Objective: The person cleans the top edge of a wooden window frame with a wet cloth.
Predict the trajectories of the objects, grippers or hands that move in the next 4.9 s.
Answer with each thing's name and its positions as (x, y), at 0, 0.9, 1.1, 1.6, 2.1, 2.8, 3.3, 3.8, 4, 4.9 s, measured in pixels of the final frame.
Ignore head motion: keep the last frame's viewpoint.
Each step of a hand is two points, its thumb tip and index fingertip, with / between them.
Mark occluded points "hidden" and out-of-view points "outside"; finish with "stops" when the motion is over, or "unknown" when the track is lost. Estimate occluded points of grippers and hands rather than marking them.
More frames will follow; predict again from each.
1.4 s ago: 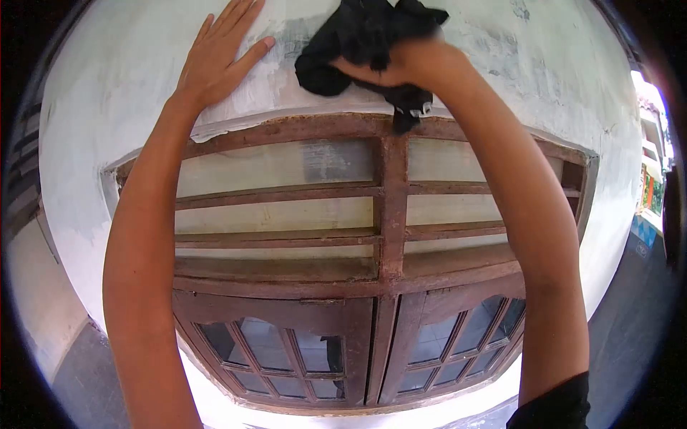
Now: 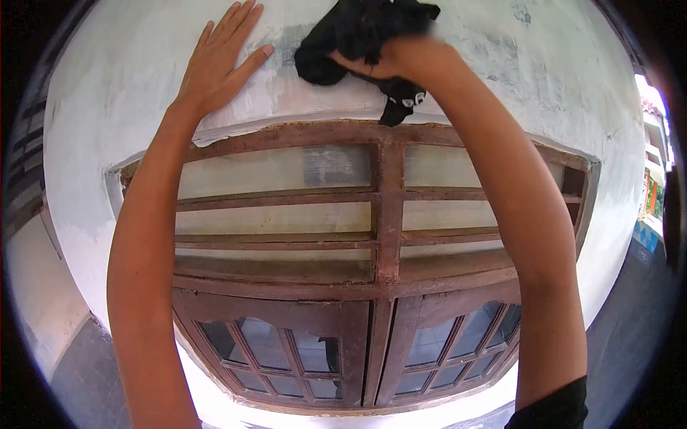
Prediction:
black cloth: (361, 32) (348, 25) (348, 60) (342, 56) (334, 53) (332, 54) (338, 63) (331, 66) (313, 35) (327, 21)
right hand: (336, 64)/(342, 40) (319, 56)/(322, 32) (328, 89)/(323, 53) (317, 90)/(320, 55) (312, 90)/(303, 53) (320, 81)/(312, 51) (316, 87)/(309, 49) (308, 89)/(295, 52) (311, 92)/(300, 59) (300, 44)/(298, 11)

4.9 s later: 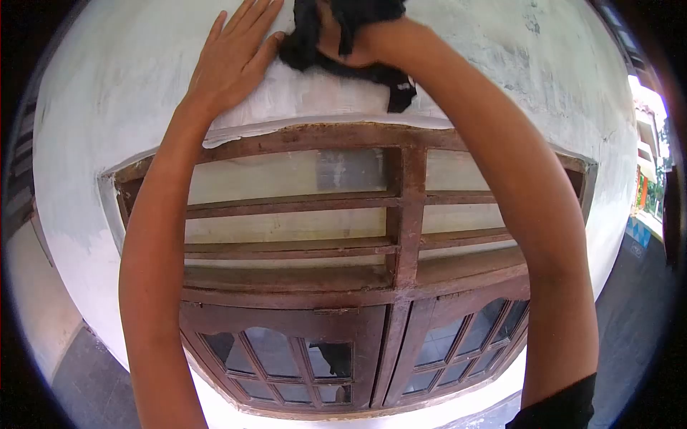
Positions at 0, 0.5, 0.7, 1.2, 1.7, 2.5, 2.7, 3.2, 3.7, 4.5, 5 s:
black cloth: (349, 19) (361, 27) (349, 23) (348, 33) (346, 51) (309, 5) (324, 8) (367, 55) (348, 29) (337, 60) (349, 59)
right hand: (321, 41)/(317, 6) (325, 42)/(325, 10) (317, 22)/outside (316, 24)/outside outside outside outside (435, 22)/outside (439, 24)/outside stops

